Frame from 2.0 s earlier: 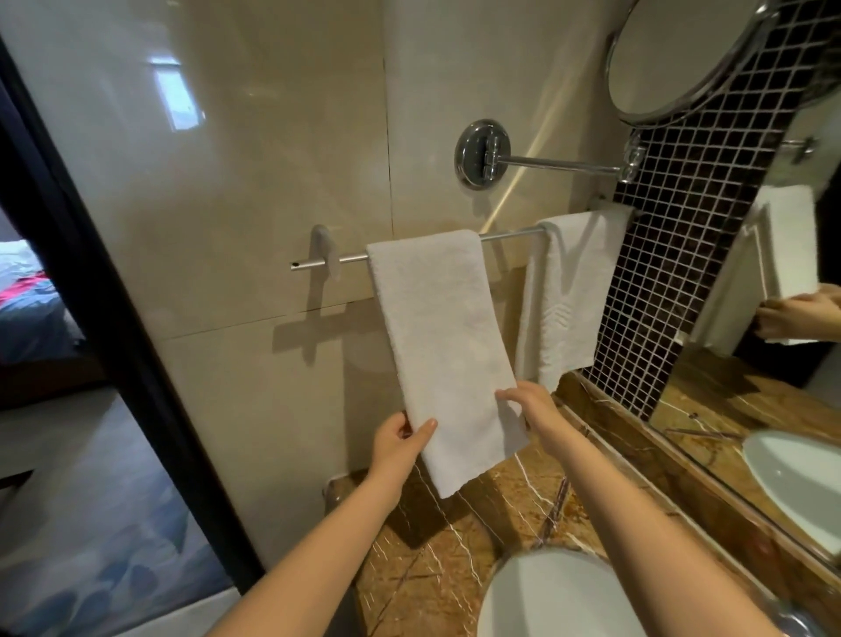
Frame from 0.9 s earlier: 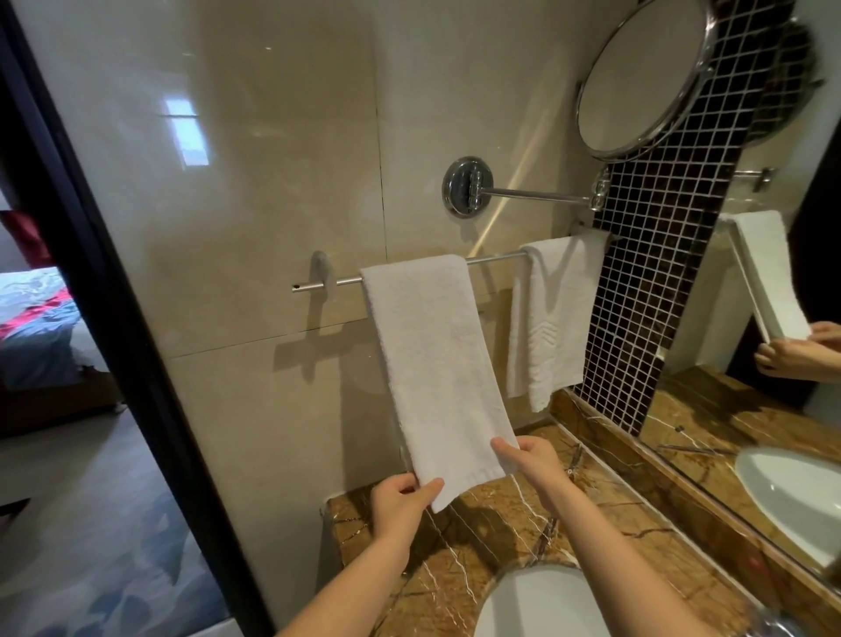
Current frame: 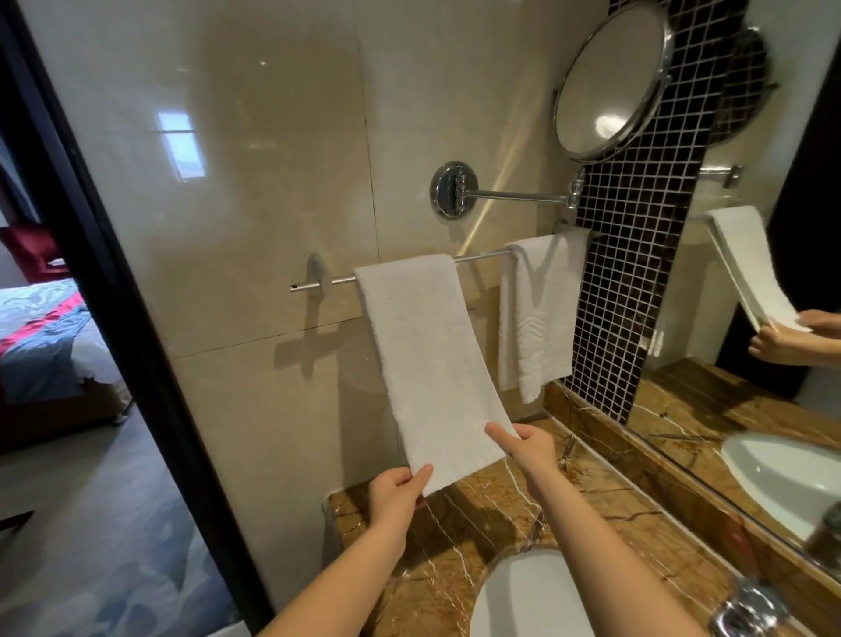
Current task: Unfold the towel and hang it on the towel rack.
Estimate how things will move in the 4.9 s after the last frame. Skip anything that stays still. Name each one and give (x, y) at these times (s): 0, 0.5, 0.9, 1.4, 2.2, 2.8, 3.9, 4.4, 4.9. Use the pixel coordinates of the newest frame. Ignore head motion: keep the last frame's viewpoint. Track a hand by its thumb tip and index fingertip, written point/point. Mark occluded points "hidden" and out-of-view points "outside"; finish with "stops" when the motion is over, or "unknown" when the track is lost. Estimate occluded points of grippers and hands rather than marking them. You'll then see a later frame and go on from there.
plain white hand towel: (430, 368) (432, 369) (434, 370) (426, 364) (421, 355) (418, 350) (455, 326) (473, 320) (471, 324)
left hand: (428, 467)/(422, 490) (427, 472)/(427, 484) (436, 474)/(437, 480) (408, 431)/(401, 428) (365, 283)/(357, 285) (369, 276)/(355, 281) (425, 270)/(416, 260) (447, 265)/(438, 257) (450, 273)/(440, 260)
right hand: (487, 428)/(491, 435) (501, 432)/(502, 421) (436, 465)/(434, 474) (434, 471)/(433, 462) (427, 465)/(418, 473) (411, 456)/(399, 469) (443, 434)/(440, 437) (465, 429)/(461, 433) (510, 374)/(516, 393)

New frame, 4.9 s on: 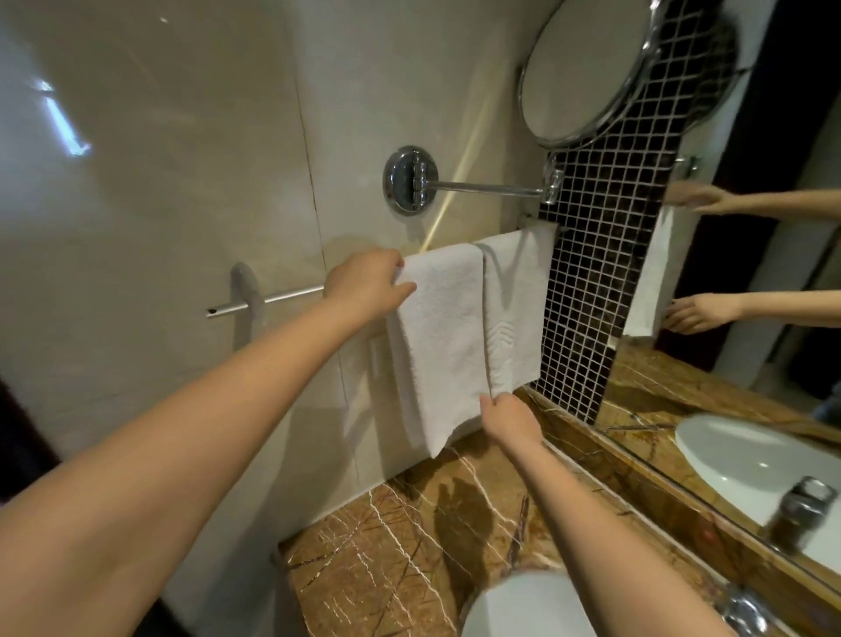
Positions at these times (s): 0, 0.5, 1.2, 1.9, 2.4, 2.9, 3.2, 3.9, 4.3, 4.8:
plain white hand towel: (442, 341) (416, 366) stops
left hand: (414, 283)/(400, 266) (429, 197)/(410, 199) (504, 221)/(494, 209) unknown
right hand: (484, 391)/(490, 410) (495, 204)/(520, 210) (592, 226)/(627, 231) unknown

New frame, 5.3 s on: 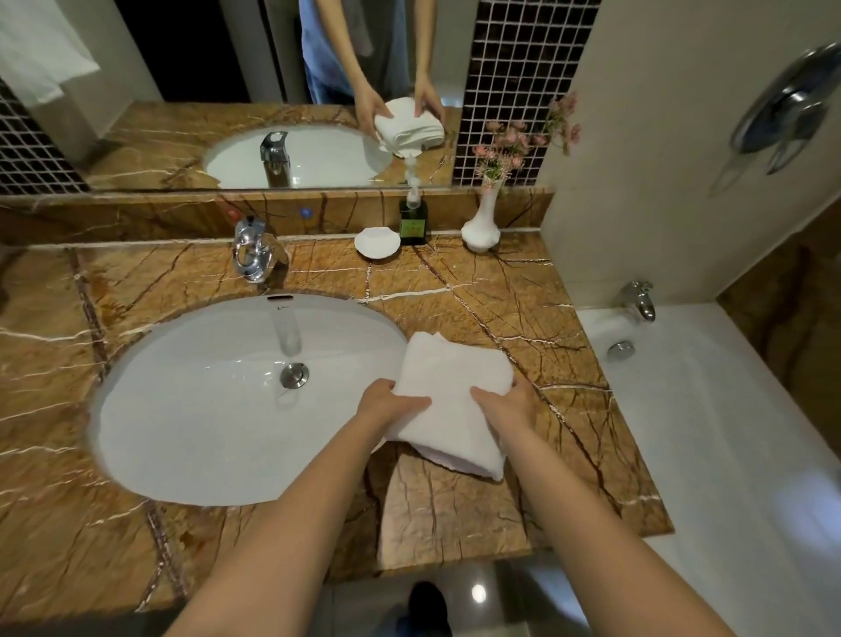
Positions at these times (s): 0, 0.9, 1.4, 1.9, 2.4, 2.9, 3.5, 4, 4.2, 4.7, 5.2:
plain white hand towel: (451, 401) (373, 475) (423, 462) (438, 464) (451, 487) (444, 472) (357, 507) (372, 505) (364, 514) (391, 514) (415, 508)
left hand: (431, 396)/(405, 393) (326, 481)/(317, 482) (365, 459)/(356, 441) (341, 477)/(304, 456) (494, 458)/(483, 435) (404, 490)/(372, 491) (196, 549)/(178, 538) (173, 554)/(151, 540) (317, 499)/(304, 474) (433, 507)/(420, 464) (484, 498)/(440, 451)
right hand: (472, 389)/(507, 376) (311, 455)/(333, 455) (469, 402)/(468, 399) (512, 430)/(523, 403) (450, 422)/(450, 429) (504, 464)/(502, 434) (475, 474)/(481, 436) (528, 445)/(531, 430) (527, 462)/(539, 430) (584, 434)/(583, 426) (513, 473)/(512, 431)

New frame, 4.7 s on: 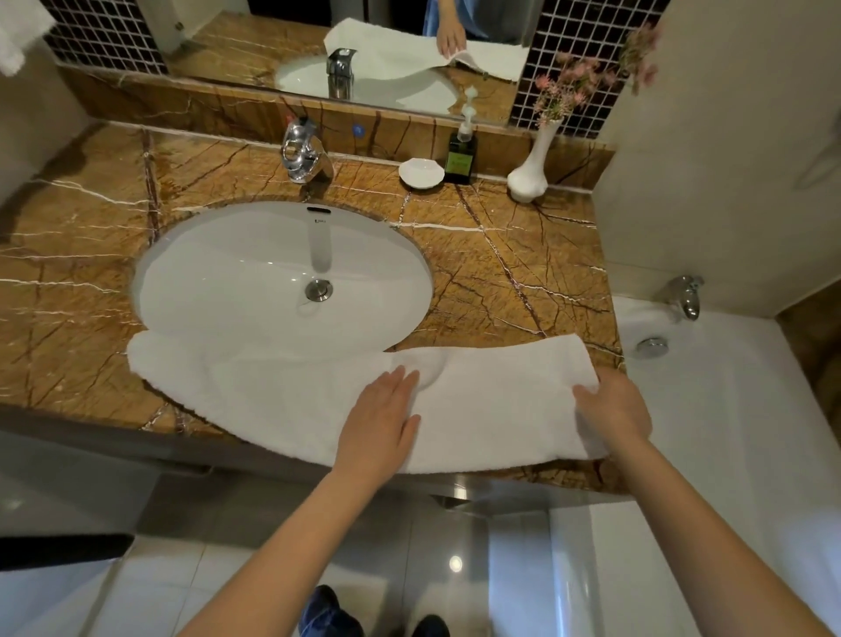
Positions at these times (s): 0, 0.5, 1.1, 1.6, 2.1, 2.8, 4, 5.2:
plain white hand towel: (374, 407) (398, 407) (402, 406) (401, 404) (389, 407) (384, 402) (357, 408) (304, 400)
left hand: (414, 410)/(412, 372) (464, 412)/(434, 367) (461, 355)/(459, 346) (458, 350)/(449, 349) (431, 350)/(436, 331) (236, 353)/(224, 345) (123, 347)/(125, 337) (143, 341)/(139, 356)
right hand: (581, 384)/(584, 379) (499, 401)/(509, 366) (580, 364)/(569, 351) (582, 344)/(576, 343) (455, 379)/(448, 369) (276, 401)/(277, 383) (142, 427)/(177, 385) (124, 421)/(138, 414)

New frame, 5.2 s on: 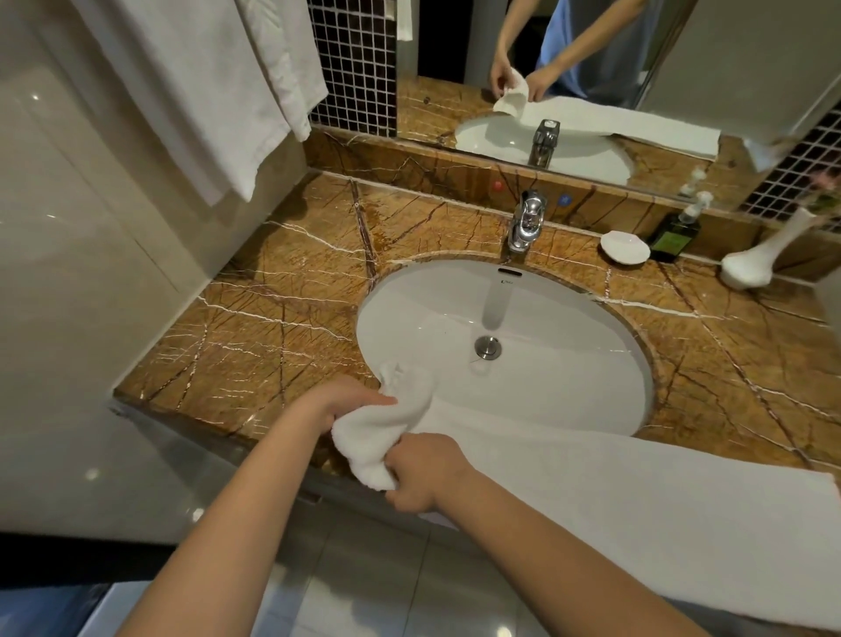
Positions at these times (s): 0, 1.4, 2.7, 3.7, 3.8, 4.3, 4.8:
plain white hand towel: (565, 496) (524, 482) (523, 487) (522, 483) (523, 479) (527, 486) (531, 483)
left hand: (396, 402)/(379, 412) (298, 439)/(300, 449) (325, 417)/(301, 418) (325, 401)/(318, 374) (354, 387)/(363, 368) (384, 403)/(376, 359) (428, 391)/(429, 361)
right hand: (385, 486)/(399, 481) (365, 358)/(364, 356) (370, 369)/(374, 369) (344, 343)/(357, 336) (366, 336)/(370, 332) (475, 400)/(503, 411) (558, 414)/(572, 433)

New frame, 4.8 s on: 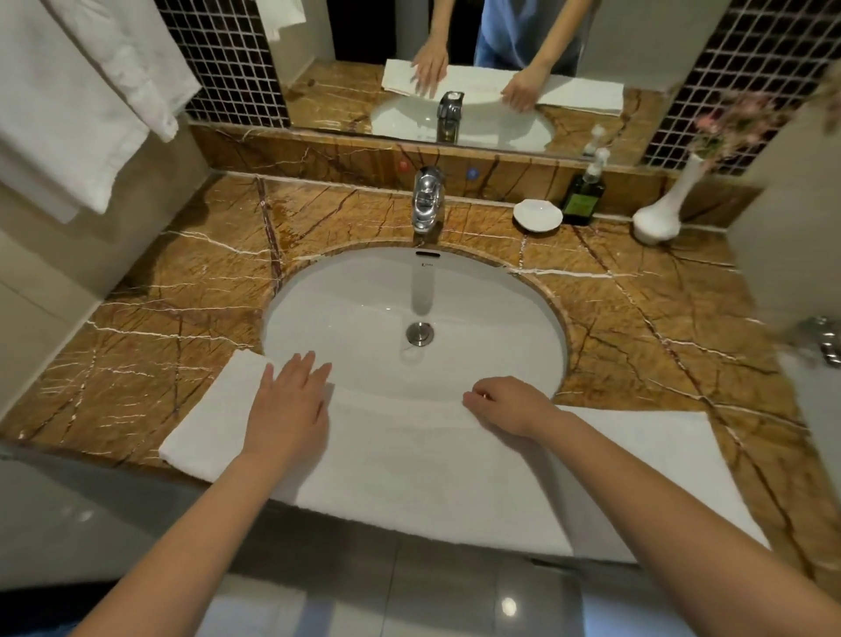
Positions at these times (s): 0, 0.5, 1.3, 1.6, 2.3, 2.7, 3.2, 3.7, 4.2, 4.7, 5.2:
plain white hand towel: (453, 466) (427, 467) (458, 467) (458, 467) (435, 462) (434, 451) (429, 445) (335, 367) outside outside hidden
left hand: (325, 390)/(327, 358) (543, 415)/(538, 397) (442, 457)/(413, 417) (442, 459)/(412, 416) (401, 499)/(386, 523) (417, 493)/(422, 512) (412, 488)/(407, 493) (152, 302)/(153, 313) unknown
right hand: (465, 394)/(482, 412) (625, 421)/(640, 422) (576, 506)/(556, 448) (570, 512)/(554, 453) (441, 424)/(457, 424) (437, 410)/(451, 407) (431, 399)/(443, 394) (308, 197)/(310, 217) outside unknown

